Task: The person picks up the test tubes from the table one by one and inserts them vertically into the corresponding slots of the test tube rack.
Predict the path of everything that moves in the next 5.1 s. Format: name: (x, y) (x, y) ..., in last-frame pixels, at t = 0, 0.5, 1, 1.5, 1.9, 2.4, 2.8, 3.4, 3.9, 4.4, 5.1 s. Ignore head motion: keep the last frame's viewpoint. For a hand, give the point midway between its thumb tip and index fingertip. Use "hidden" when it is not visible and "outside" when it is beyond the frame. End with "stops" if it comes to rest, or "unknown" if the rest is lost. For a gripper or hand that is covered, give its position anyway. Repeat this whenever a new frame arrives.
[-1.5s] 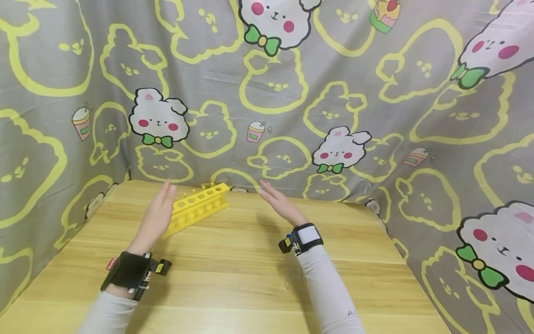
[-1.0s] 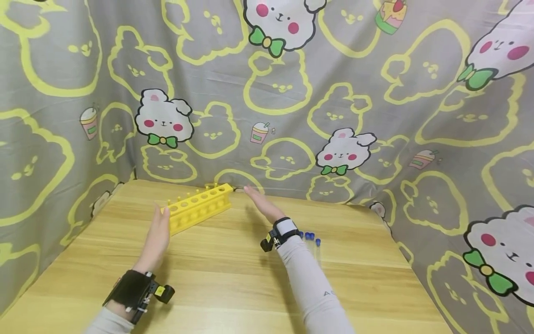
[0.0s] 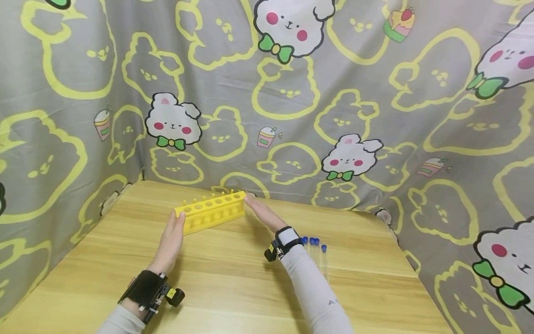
yellow test tube rack: (213, 212) (231, 216) (247, 219) (254, 221) stops
clear test tube with blue cap: (325, 267) (325, 267) (325, 267) (325, 267) (325, 267) (325, 267) (325, 267) (325, 267) (324, 270) (326, 269) (330, 255)
left hand: (181, 211) (200, 207) (218, 206) (225, 208) stops
right hand: (251, 196) (270, 209) (286, 220) (292, 224) (293, 224) (298, 220) (333, 217) (335, 251) (333, 258) (334, 257) (339, 240)

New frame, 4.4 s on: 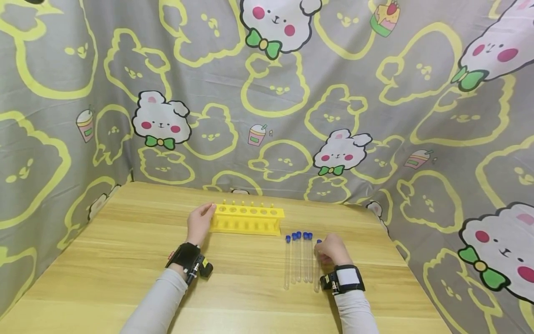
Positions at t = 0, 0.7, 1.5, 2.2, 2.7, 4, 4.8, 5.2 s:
clear test tube with blue cap: (317, 264) (322, 252) (290, 201) (243, 191) (227, 195) (221, 208) stops
right hand: (327, 251) (331, 235) (298, 184) (252, 173) (237, 181) (227, 195) (247, 186) (283, 186)

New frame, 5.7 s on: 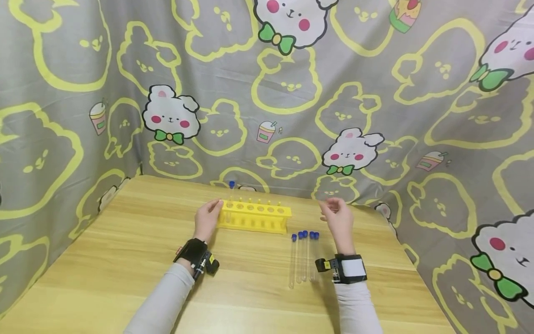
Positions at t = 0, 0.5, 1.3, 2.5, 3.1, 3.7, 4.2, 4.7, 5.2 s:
clear test tube with blue cap: (316, 256) (316, 256) (317, 257) (322, 246) (322, 228) (295, 202) (270, 192) (250, 192) (243, 196)
right hand: (329, 203) (327, 232) (325, 244) (332, 230) (332, 211) (304, 185) (280, 173) (260, 174) (254, 181)

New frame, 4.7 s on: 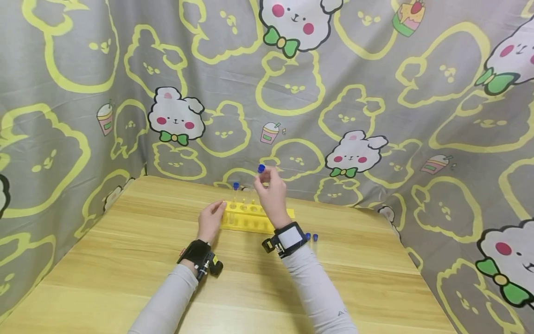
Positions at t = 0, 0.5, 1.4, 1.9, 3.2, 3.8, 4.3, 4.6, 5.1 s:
clear test tube with blue cap: (254, 192) (247, 197) (244, 207) stops
right hand: (263, 175) (257, 182) (252, 194) (251, 193) (301, 196) (327, 205) (327, 224) (323, 235) (322, 243)

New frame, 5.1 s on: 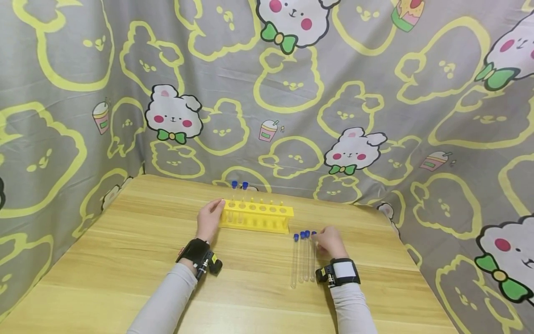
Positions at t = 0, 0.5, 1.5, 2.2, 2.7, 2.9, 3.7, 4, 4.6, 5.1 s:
clear test tube with blue cap: (313, 256) (314, 257) (317, 242) (301, 216) (280, 198) (276, 196) (254, 205) stops
right hand: (321, 241) (323, 243) (328, 224) (313, 199) (292, 180) (286, 178) (264, 188) (262, 192) (260, 191) (269, 191)

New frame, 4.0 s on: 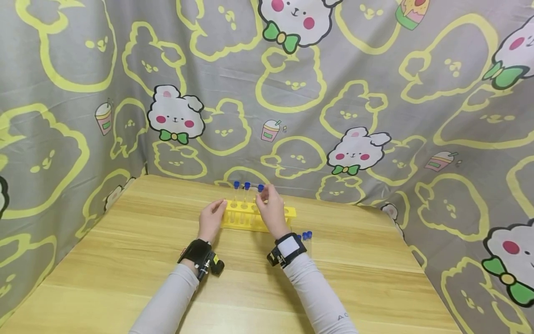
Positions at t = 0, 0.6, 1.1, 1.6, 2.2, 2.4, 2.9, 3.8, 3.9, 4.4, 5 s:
clear test tube with blue cap: (310, 248) (310, 248) (310, 248) (310, 248) (310, 248) (310, 248) (311, 257) (314, 255) (315, 254) (318, 244) (319, 231)
right hand: (264, 192) (262, 192) (271, 192) (302, 196) (320, 222) (319, 231) (317, 242) (320, 242) (321, 240) (327, 229) (331, 214)

